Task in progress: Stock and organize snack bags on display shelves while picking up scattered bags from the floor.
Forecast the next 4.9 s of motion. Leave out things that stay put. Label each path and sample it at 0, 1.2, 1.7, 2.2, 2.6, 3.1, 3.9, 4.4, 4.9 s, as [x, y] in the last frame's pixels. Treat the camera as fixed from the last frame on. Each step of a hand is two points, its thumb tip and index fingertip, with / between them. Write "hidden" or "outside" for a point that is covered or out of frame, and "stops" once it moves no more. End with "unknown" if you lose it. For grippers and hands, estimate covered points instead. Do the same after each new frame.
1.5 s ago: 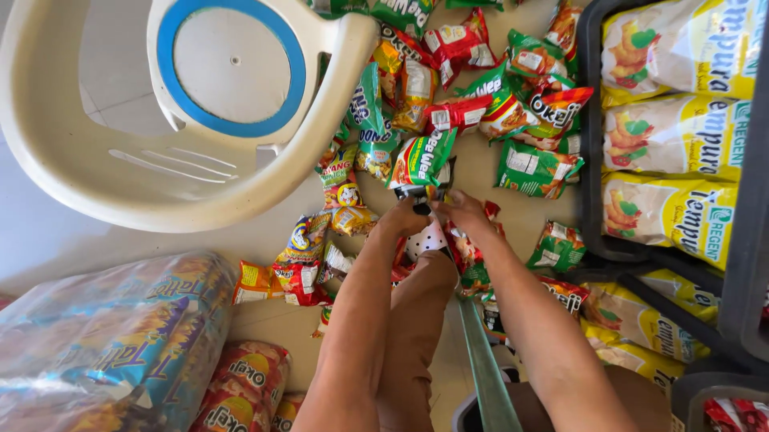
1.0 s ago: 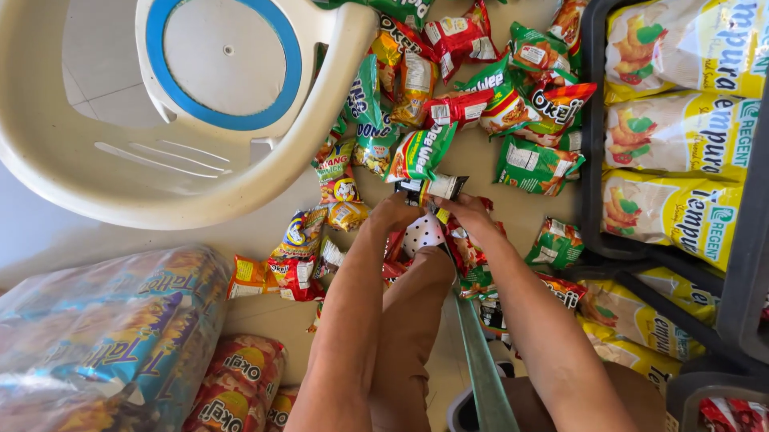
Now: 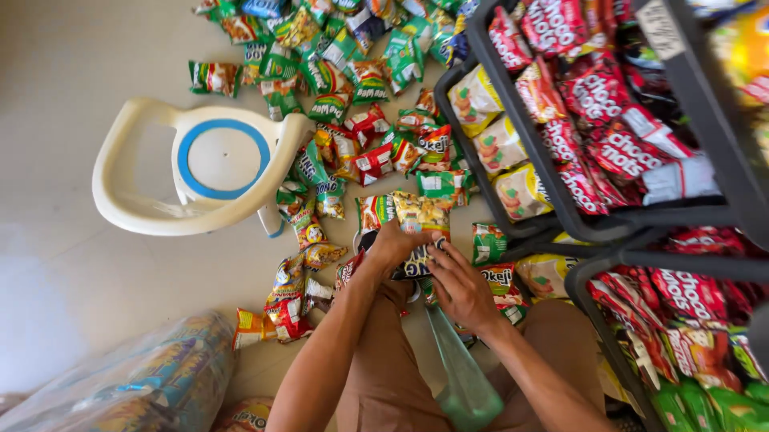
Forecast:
black and orange Ding Dong snack bag: [421, 233] [510, 350] [505, 374] [507, 377] [506, 391] [501, 393] [511, 391] [511, 382] [509, 391]
left hand: [437, 236]/[427, 227] [487, 358]/[481, 323] [491, 365]/[485, 324] [505, 400]/[489, 365] [508, 399]/[498, 366] [511, 392]/[503, 374] [508, 405]/[494, 372] [509, 411]/[500, 375] [511, 421]/[503, 388]
right hand: [438, 280]/[430, 265] [540, 391]/[535, 389] [526, 399]/[517, 372] [531, 395]/[520, 379] [522, 391]/[519, 375] [529, 387]/[515, 380] [558, 399]/[540, 385] [522, 393]/[521, 375] [516, 397]/[519, 377]

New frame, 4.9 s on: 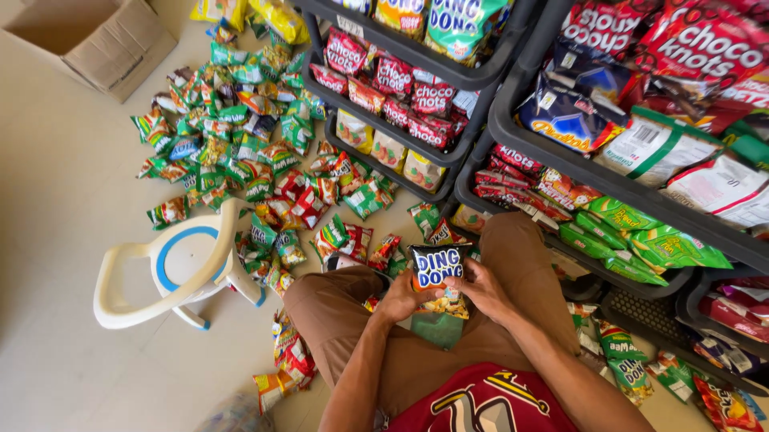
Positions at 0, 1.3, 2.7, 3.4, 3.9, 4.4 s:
black and orange Ding Dong snack bag: [439, 278] outside outside outside outside outside
left hand: [442, 293]/[434, 279] outside outside outside outside outside

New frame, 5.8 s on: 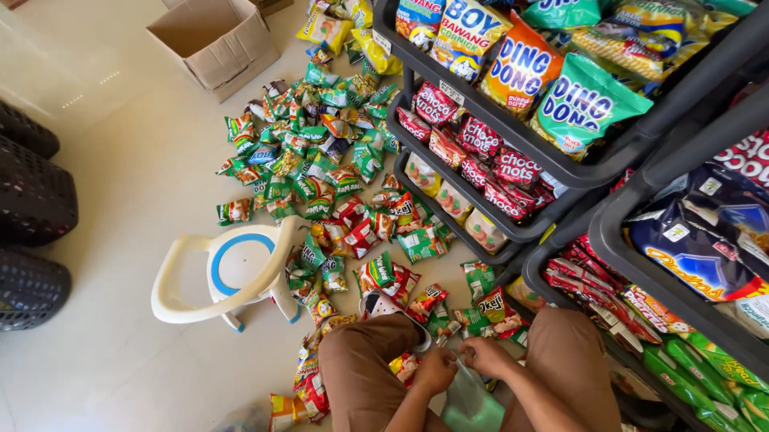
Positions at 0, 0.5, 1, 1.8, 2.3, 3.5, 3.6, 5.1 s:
green Ding Dong snack bag: [333, 274] [333, 274] [333, 274] [333, 274] [333, 274] [348, 246] [353, 250] [425, 307]
translucent green plastic bag: [469, 401] [475, 409] [482, 406] [495, 409] [516, 425] [500, 400] stops
left hand: [456, 367]/[453, 361] [459, 361]/[459, 353] [457, 359]/[462, 349] [471, 355]/[469, 349] [470, 327]/[472, 316] [352, 250]/[340, 252] [354, 254]/[345, 258] [421, 291]/[418, 291]
right hand: [464, 362]/[460, 352] [466, 356]/[461, 349] [468, 357]/[462, 350] [476, 365]/[471, 358] [478, 354]/[474, 351] [366, 259]/[367, 255] [362, 261]/[363, 256] [431, 285]/[428, 286]

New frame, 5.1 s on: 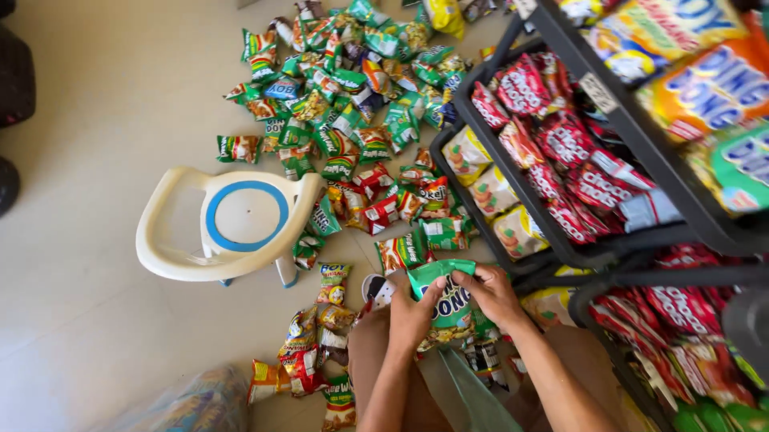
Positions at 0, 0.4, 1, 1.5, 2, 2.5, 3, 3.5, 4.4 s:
green Ding Dong snack bag: [446, 300] [509, 374] [560, 421] [558, 419] [553, 423] [538, 424] [546, 414] [547, 407] [555, 394]
left hand: [447, 282]/[438, 278] [503, 340]/[495, 332] [556, 414]/[549, 387] [551, 417]/[546, 387] [544, 390]/[543, 380] [542, 385]/[541, 386] [538, 376]/[537, 376] [540, 380]/[537, 373] [551, 417]/[540, 389]
right hand: [456, 276]/[448, 275] [528, 331]/[514, 336] [591, 389]/[580, 375] [591, 402]/[580, 386] [572, 400]/[563, 393] [567, 388]/[554, 379] [549, 411]/[545, 385] [551, 407]/[546, 385] [560, 401]/[554, 380]

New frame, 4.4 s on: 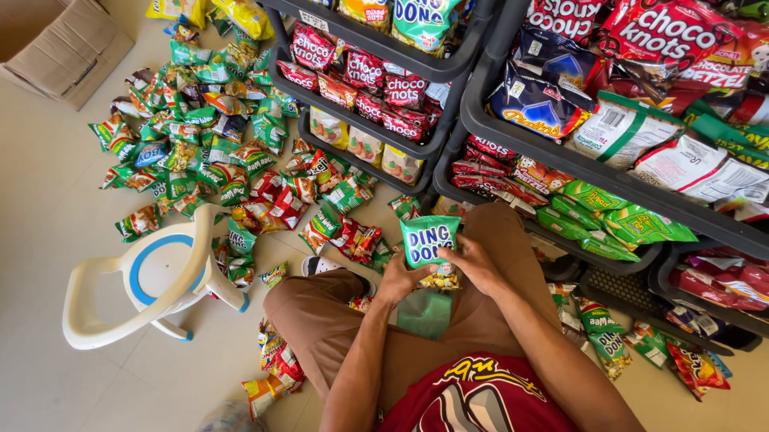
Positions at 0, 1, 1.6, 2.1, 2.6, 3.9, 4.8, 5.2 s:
green Ding Dong snack bag: [431, 250] [480, 209] [506, 194] [615, 178] outside outside hidden hidden
left hand: [436, 267]/[427, 255] [490, 227]/[477, 203] [524, 204]/[517, 180] [622, 166]/[607, 144] outside outside [371, 241]/[368, 245] [337, 225]/[336, 230]
right hand: [439, 252]/[436, 242] [497, 204]/[491, 193] [560, 176]/[526, 178] [695, 189]/[663, 145] unknown

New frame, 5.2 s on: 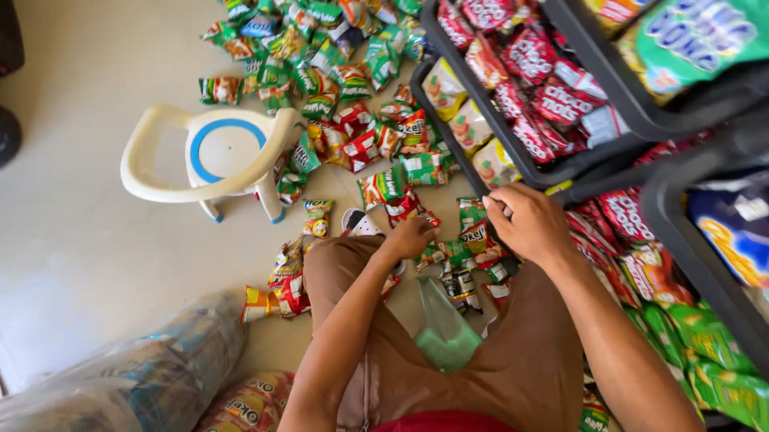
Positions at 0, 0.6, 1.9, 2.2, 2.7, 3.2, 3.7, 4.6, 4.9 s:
orange Ding Dong snack bag: [333, 144] [333, 144] [362, 152] [375, 175] [447, 203] [484, 237] [497, 305] [510, 322] [501, 316]
left hand: [438, 232]/[431, 233] [409, 189]/[402, 189] [374, 178]/[357, 172] [372, 166]/[349, 165] [429, 175]/[425, 177] [468, 226]/[466, 213] [484, 314]/[492, 295] [526, 361]/[526, 327] [519, 341]/[513, 319]
right hand: [487, 200]/[492, 199] [423, 173]/[425, 170] [362, 165]/[357, 158] [389, 165]/[387, 171] [468, 154]/[463, 160] [509, 223]/[502, 223] [530, 292]/[521, 299] [542, 341]/[544, 318] [533, 336]/[528, 316]

